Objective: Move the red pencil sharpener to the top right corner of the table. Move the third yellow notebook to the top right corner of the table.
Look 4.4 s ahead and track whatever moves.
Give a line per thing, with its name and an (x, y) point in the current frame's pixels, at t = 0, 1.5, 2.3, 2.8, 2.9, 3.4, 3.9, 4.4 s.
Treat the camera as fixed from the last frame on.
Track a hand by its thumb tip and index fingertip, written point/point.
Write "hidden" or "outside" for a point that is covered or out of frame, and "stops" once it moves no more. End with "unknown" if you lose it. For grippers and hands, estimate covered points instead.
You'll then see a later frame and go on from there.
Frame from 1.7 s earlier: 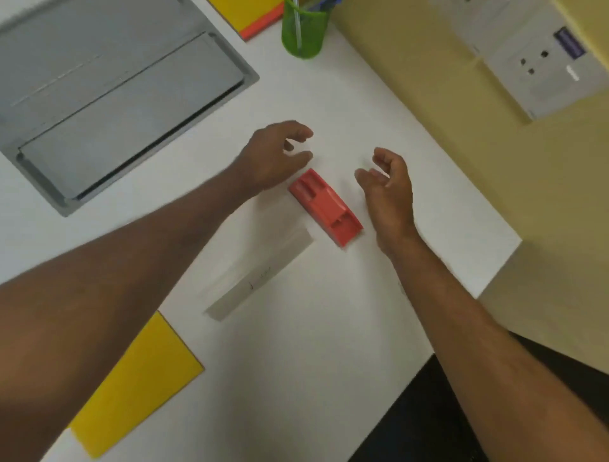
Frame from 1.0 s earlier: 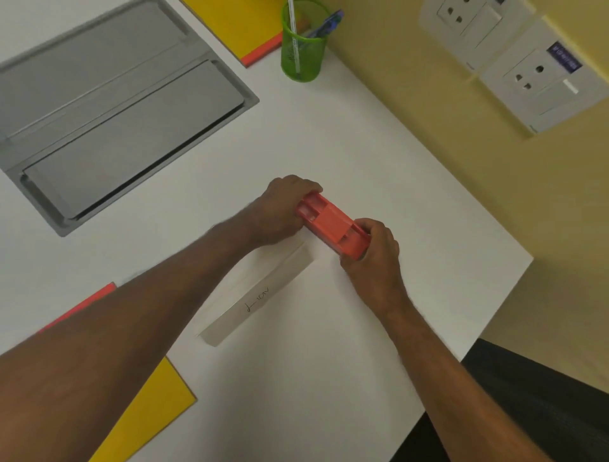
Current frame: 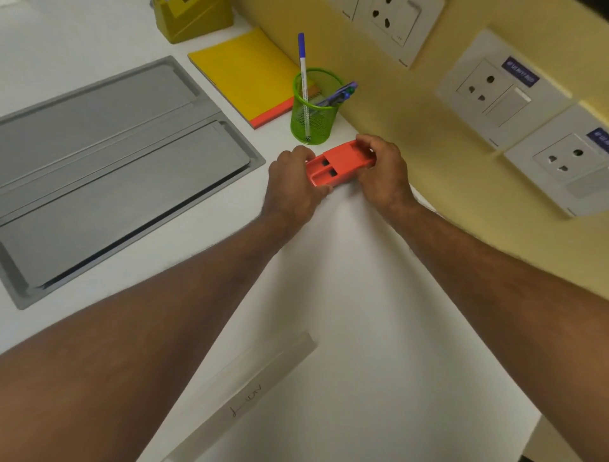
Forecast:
yellow notebook with red spine: outside outside outside outside outside outside outside (57, 200)
left hand: (333, 187)/(312, 154) (122, 339)/(102, 308) outside outside outside outside outside outside
right hand: (369, 175)/(362, 139) (293, 343)/(303, 293) outside outside outside (1, 456)/(52, 409) (149, 341)/(143, 328) (141, 309)/(158, 278)

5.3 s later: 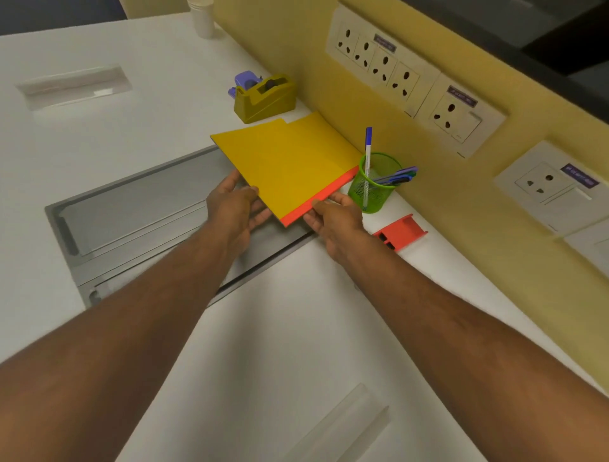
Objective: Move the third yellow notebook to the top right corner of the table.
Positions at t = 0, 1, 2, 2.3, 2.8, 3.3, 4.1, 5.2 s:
yellow notebook with red spine: (284, 170) (307, 154) (314, 153) (314, 152) (313, 151) (309, 148) stops
left hand: (257, 193)/(249, 166) (287, 176)/(276, 168) (285, 132)/(285, 156) (288, 131)/(287, 147) (292, 134)/(285, 150) (304, 200)/(285, 185) outside unknown
right hand: (312, 205)/(322, 195) (322, 203)/(336, 183) (313, 220)/(330, 195) (312, 221)/(329, 198) (312, 220)/(330, 197) (309, 245)/(320, 232) outside unknown

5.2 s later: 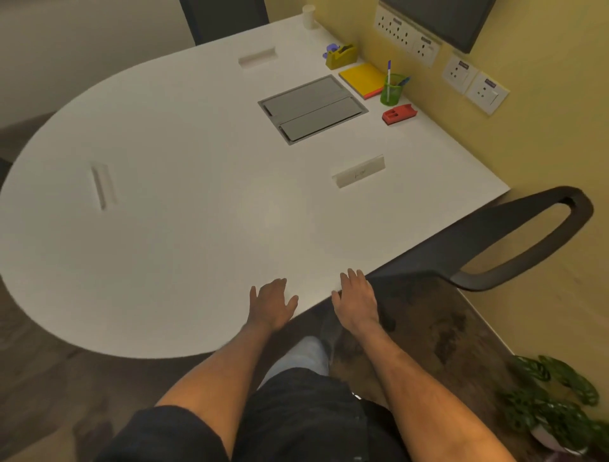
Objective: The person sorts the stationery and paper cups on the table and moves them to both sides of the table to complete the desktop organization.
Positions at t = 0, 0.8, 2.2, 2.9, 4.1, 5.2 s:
left hand: (295, 295)/(284, 279) (119, 434)/(106, 410) outside outside outside (44, 6)/outside
right hand: (334, 290)/(344, 273) (177, 396)/(188, 364) outside outside outside (54, 16)/(69, 17)

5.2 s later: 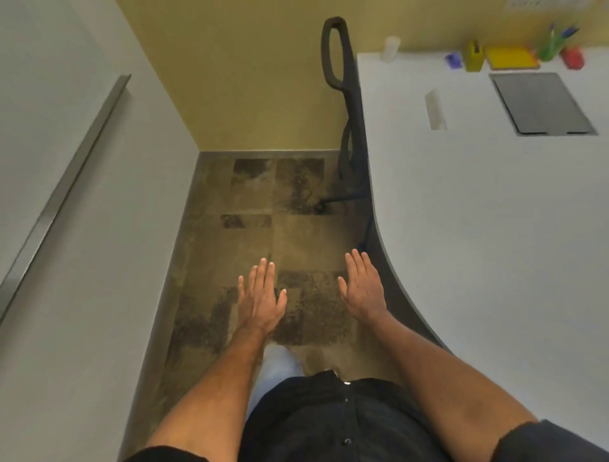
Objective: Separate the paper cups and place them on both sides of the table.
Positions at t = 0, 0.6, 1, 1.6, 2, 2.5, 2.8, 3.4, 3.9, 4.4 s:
white paper cup: (391, 48) (391, 48) (391, 48) (391, 48) (391, 48) (391, 48) (391, 48) (393, 46) (405, 58) (420, 94)
left hand: (283, 289)/(269, 263) (319, 184)/(318, 166) (357, 159)/(359, 143) (401, 81)/(403, 65) (386, 58)/(386, 45) (382, 46)/(378, 37) (384, 48)/(376, 39) (394, 47)/(385, 43) (406, 62)/(399, 49) (422, 93)/(420, 83)
right hand: (342, 275)/(351, 254) (366, 188)/(383, 180) (395, 159)/(411, 153) (415, 97)/(429, 89) (408, 67)/(420, 61) (398, 44)/(408, 38) (396, 40)/(407, 36) (393, 38)/(400, 38) (405, 49)/(415, 50) (417, 83)/(426, 90)

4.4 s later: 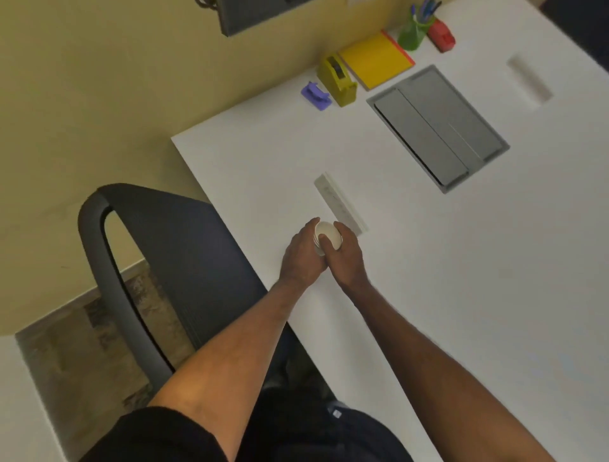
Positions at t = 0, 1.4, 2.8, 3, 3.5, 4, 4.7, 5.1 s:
white paper cup: (327, 236) (393, 273) (375, 249) stops
white paper cup: hidden (346, 316) (380, 326) (423, 394) outside outside outside outside
white paper cup: hidden (343, 325) (374, 334) (415, 401) outside outside outside outside
left hand: (336, 252)/(320, 223) (364, 335)/(339, 301) (394, 350)/(382, 310) (442, 429)/(432, 379) outside outside outside outside
right hand: (321, 237)/(333, 226) (384, 283)/(407, 263) (401, 328)/(426, 320) (418, 391)/(436, 377) outside outside outside outside

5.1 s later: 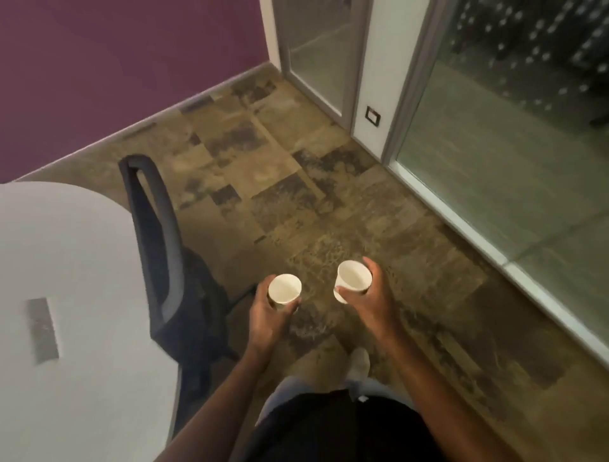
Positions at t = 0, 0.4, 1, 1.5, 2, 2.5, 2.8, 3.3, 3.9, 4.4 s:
white paper cup: (353, 280) (328, 188) (244, 102) (153, 89) (56, 113) outside outside outside (2, 274) (2, 274)
white paper cup: (285, 291) (272, 216) (208, 140) (137, 130) (69, 143) (10, 204) (10, 221) (14, 220) (39, 233) (29, 238)
left hand: (300, 299)/(277, 274) (289, 222)/(263, 210) (222, 139)/(196, 138) (149, 122)/(125, 134) (72, 130)/(56, 152) (12, 190)/(2, 217) (5, 209)/(7, 234) (0, 216)/(24, 226) (24, 230)/(49, 239) (16, 233)/(38, 245)
right hand: (336, 288)/(361, 259) (319, 200)/(330, 177) (240, 113)/(243, 94) (157, 99)/(150, 86) (67, 120)/(49, 112) outside outside outside (12, 262)/outside (2, 251)/outside

